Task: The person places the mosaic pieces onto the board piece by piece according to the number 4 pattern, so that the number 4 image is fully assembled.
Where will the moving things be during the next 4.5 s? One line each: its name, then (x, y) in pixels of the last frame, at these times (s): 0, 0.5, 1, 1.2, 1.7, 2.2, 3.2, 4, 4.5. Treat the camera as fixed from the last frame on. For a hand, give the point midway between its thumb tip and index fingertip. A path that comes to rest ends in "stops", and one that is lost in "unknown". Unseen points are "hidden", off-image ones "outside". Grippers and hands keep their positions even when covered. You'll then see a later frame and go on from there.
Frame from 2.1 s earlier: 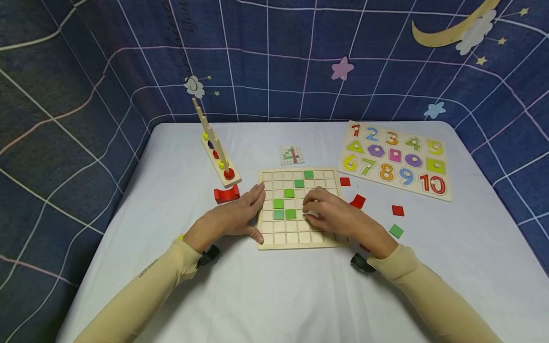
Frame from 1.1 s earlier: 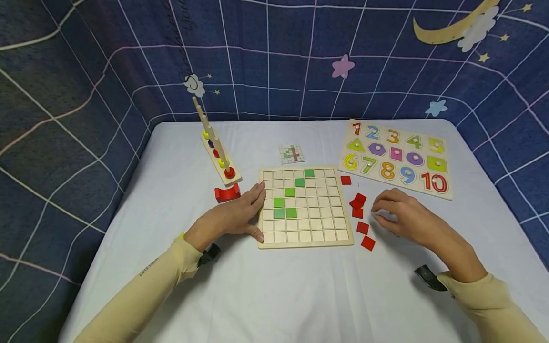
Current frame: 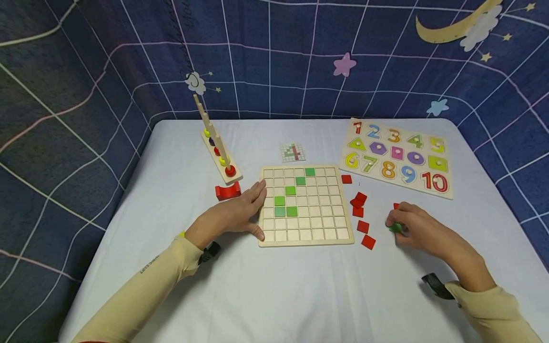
green square mosaic tile: (396, 228) (389, 226) (363, 221) (349, 218) (319, 215) (307, 211) stops
right hand: (384, 234) (376, 231) (354, 228) (343, 223) (315, 219) (301, 215) (297, 216) (313, 202) (332, 187)

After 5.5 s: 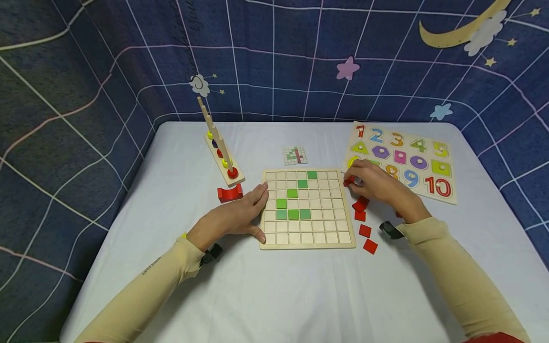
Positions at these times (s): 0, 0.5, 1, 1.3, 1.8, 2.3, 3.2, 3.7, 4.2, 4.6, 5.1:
red square mosaic tile: (350, 181) (335, 181) (316, 183) stops
red square mosaic tile: (363, 201) (363, 201) hidden hidden hidden hidden hidden (363, 199) (363, 198) (355, 195) (329, 194)
right hand: (341, 185) (327, 186) (308, 188) (307, 188) (307, 188) (308, 188) (345, 197) (354, 205) (353, 203) (346, 200) (321, 199)

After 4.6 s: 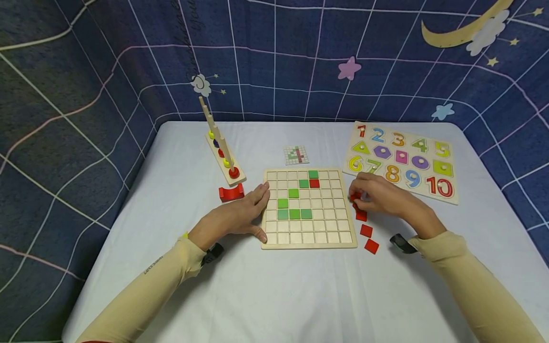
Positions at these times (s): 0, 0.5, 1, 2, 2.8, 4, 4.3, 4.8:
red square mosaic tile: (356, 195) (330, 194) (316, 193) stops
red square mosaic tile: (357, 207) hidden hidden hidden hidden (360, 203) (356, 202) (330, 201)
right hand: (347, 200) (322, 199) (308, 197) (308, 197) (321, 201) (350, 208) (346, 206) (322, 205)

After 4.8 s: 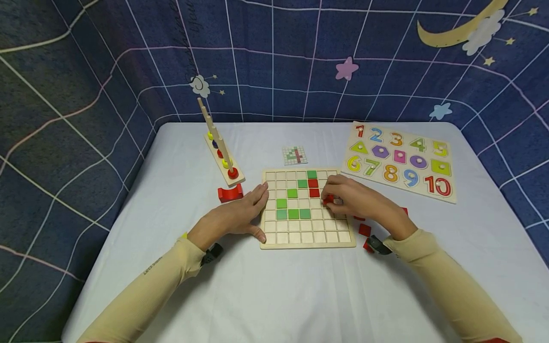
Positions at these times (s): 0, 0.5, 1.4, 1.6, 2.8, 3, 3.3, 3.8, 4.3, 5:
red square mosaic tile: (329, 200) (315, 201) stops
red square mosaic tile: (359, 218) hidden hidden hidden (363, 214) (363, 215) (363, 213) (348, 209) (323, 209) (317, 212)
right hand: (321, 204) (308, 207) (309, 208) (311, 207) (352, 221) (353, 222) (352, 220) (338, 215) (315, 214) (309, 217)

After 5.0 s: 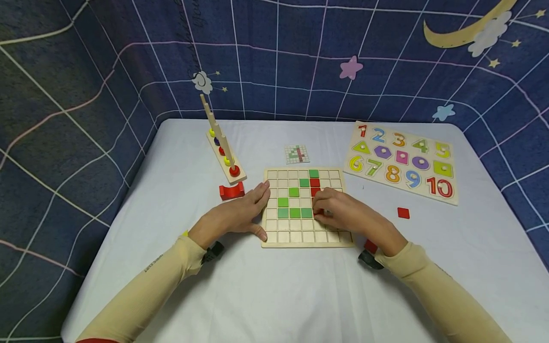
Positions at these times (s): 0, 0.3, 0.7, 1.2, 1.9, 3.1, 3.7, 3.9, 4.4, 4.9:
red square mosaic tile: (366, 231) (366, 231) (366, 231) (366, 231) hidden (349, 224) (321, 223) stops
right hand: (311, 217) (311, 217) (312, 218) (321, 217) (349, 230) (341, 231) (314, 226) stops

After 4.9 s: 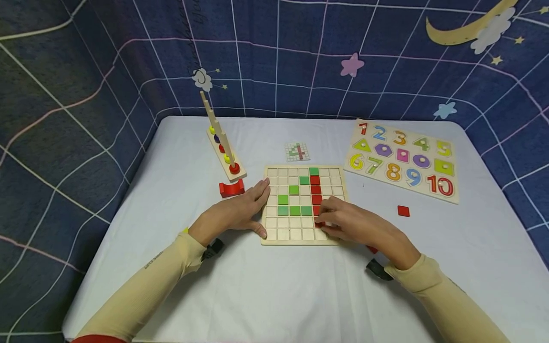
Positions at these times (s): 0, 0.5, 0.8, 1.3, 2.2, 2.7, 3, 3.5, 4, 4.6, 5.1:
red square mosaic tile: (372, 250) (372, 250) (372, 250) (374, 246) (372, 238) (370, 236) (360, 238) (337, 234) (321, 233) stops
right hand: (316, 227) (331, 227) (341, 229) (360, 252) (362, 244) (360, 245) (352, 245) (331, 240) (315, 237) (315, 239) (322, 236)

